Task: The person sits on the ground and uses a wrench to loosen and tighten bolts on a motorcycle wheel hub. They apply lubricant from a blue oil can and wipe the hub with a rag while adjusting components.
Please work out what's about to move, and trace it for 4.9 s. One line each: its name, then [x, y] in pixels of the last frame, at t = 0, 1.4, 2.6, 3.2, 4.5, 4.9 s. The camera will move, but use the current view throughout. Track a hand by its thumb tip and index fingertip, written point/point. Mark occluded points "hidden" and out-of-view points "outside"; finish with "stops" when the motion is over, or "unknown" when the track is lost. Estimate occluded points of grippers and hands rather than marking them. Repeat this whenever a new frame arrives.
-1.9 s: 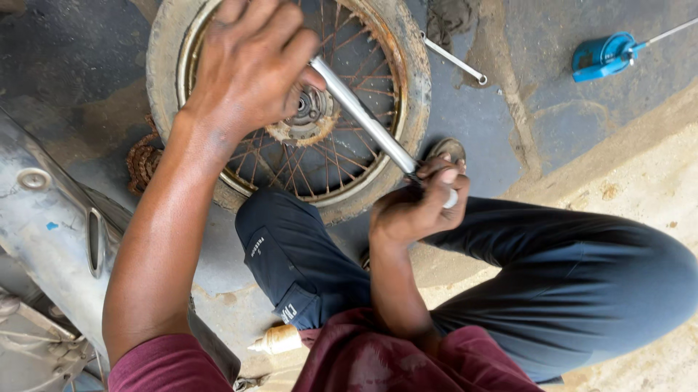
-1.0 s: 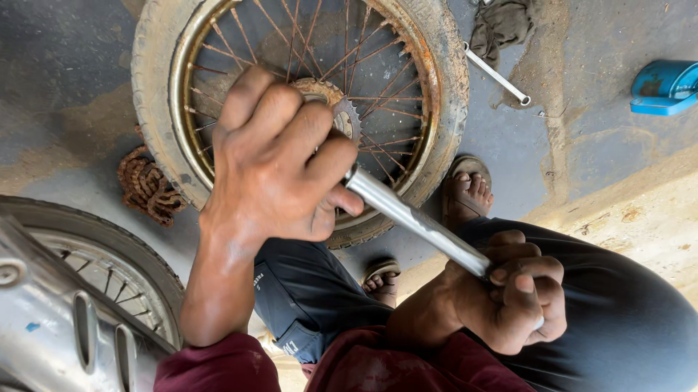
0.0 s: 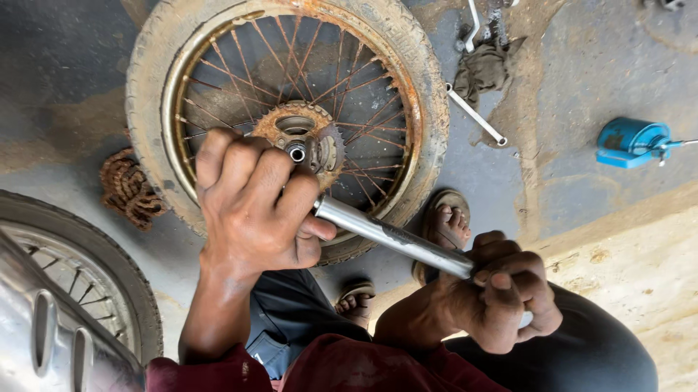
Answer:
T-handle socket wrench: [310, 180] [268, 172] [259, 189] [286, 160] hidden [412, 187]
hammer with steel pipe handle: [404, 240] [385, 219] [355, 207] [397, 222] [479, 331] [600, 278]
left hand: [337, 221]/[308, 185] [290, 219]/[268, 198] [270, 203]/[237, 185] [241, 160]/[241, 154] [169, 279]/[171, 249] [373, 215]/[388, 200]
right hand: [501, 282]/[496, 303] [505, 221]/[509, 237] [483, 196]/[488, 206] [492, 224]/[501, 241] [541, 337]/[545, 357] [666, 252]/[658, 250]

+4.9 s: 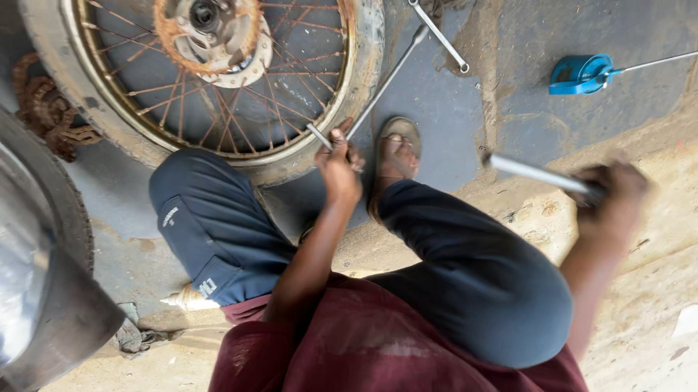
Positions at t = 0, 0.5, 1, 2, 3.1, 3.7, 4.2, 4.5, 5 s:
T-handle socket wrench: [373, 96] [429, 93] stops
hammer with steel pipe handle: [548, 177] [437, 113] stops
blue oil can: [581, 75] [581, 75] [581, 75] [377, 53] [356, 17] [353, 26] [361, 1] outside outside
spoked motorcycle wheel with rusty sprocket: [209, 20] [209, 20] [208, 28] [226, 39] [227, 40] [228, 39] [229, 39] stops
left hand: [333, 125]/[350, 116] [320, 129]/[313, 127] [199, 77]/[186, 80] [217, 72]/[201, 80] [218, 59]/[203, 80] [219, 59]/[205, 80] [212, 63]/[202, 76] [205, 56]/[195, 66] [207, 55]/[201, 68]
right hand: [606, 153]/[599, 155] [548, 99]/[540, 117] [608, 73]/[591, 74] [389, 37]/[417, 63] outside/[384, 24] [346, 15]/[378, 36] outside/[394, 4] outside outside

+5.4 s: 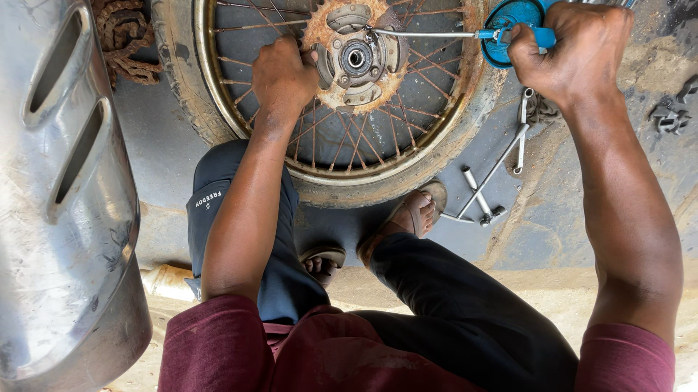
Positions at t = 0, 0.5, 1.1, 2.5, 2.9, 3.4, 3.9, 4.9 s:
blue oil can: [515, 33] [513, 92] [513, 100] [470, 121] [474, 118] [464, 122] [469, 128] [468, 70]
left hand: [314, 53]/[298, 60] [310, 52]/[298, 59] [309, 49]/[297, 58] [312, 50]/[297, 45] [311, 50]/[298, 45] [312, 49]/[301, 47] stops
right hand: [530, 37]/[552, 56] [532, 85]/[538, 103] [521, 98]/[531, 118] [469, 113]/[492, 135] [477, 110]/[497, 136] [469, 114]/[490, 135] [486, 109]/[499, 140] [482, 60]/[515, 89]

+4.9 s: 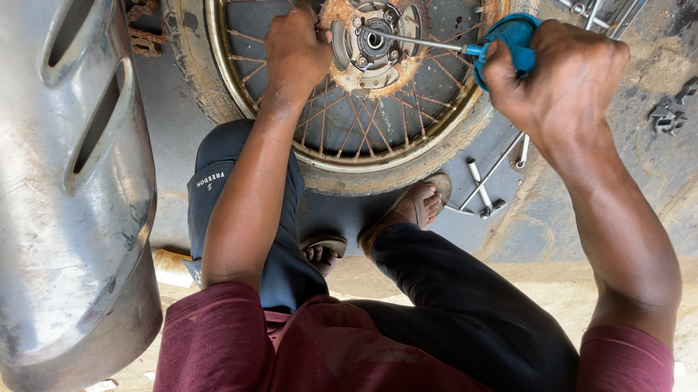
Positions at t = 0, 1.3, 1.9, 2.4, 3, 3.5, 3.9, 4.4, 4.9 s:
blue oil can: [509, 51] outside outside [532, 155] [525, 129] [525, 129] [525, 129] [525, 129] [503, 120]
dirty grey rag: [562, 93] [562, 93] [562, 93] [562, 93] [578, 129] [594, 147] [446, 204] [445, 214] [454, 201]
left hand: [326, 32]/[315, 23] [329, 34]/[319, 30] [343, 37]/[320, 27] [328, 8]/outside [405, 71]/[377, 34] [431, 112]/[420, 74] [447, 205]/[465, 142] [447, 227]/[502, 177] [430, 206]/[471, 191]
right hand: [505, 47]/[536, 79] outside [567, 7]/[577, 25] [571, 174]/[555, 170] [565, 114]/[570, 110] [590, 172]/[602, 167] [439, 212]/[442, 192] [449, 179]/[424, 184] [490, 135]/[493, 136]

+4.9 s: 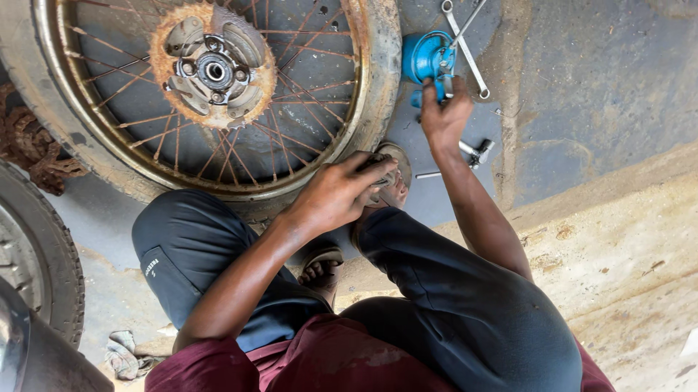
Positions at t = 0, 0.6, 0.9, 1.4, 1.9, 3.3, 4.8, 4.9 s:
T-handle socket wrench: [433, 174] [433, 174] [433, 174] [433, 174] [433, 174] [433, 174] [485, 101] [496, 102]
blue oil can: [429, 59] [557, 55] [553, 51] stops
dirty grey rag: [378, 180] [340, 167] [311, 137] [229, 95] [239, 88] outside [419, 80] [419, 80]
left hand: [368, 193]/[396, 161] [344, 179]/[341, 143] [314, 132]/[292, 107] [224, 88]/[213, 49] [229, 88]/[211, 58] outside [276, 93]/[312, 59] [272, 89]/[311, 55]
right hand: [429, 80]/[436, 79] [567, 68]/[581, 71] [448, 94]/[455, 60] [221, 118]/[206, 53] [253, 103]/[220, 87] outside [464, 110]/[465, 106] [469, 110]/[471, 103]

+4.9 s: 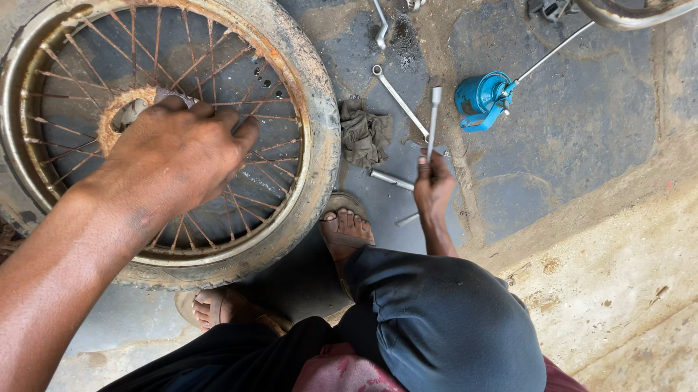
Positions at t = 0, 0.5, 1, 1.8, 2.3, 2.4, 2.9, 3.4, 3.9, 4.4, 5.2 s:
T-handle socket wrench: [430, 147] outside [140, 73] [136, 94] [142, 96] [143, 104] [140, 117] [137, 131] [133, 147] [99, 121] [150, 139]
left hand: [206, 154]/[243, 122] [231, 130]/[235, 123] [177, 108]/[165, 104] [192, 121]/[180, 100] [202, 127]/[197, 109] [183, 122]/[186, 109] [133, 147]/[48, 42] [139, 142]/[48, 28] [163, 173]/[89, 144] [135, 134]/[119, 149] [150, 142]/[108, 70]
right hand: [419, 157]/[420, 151] [292, 86]/[277, 80] unknown

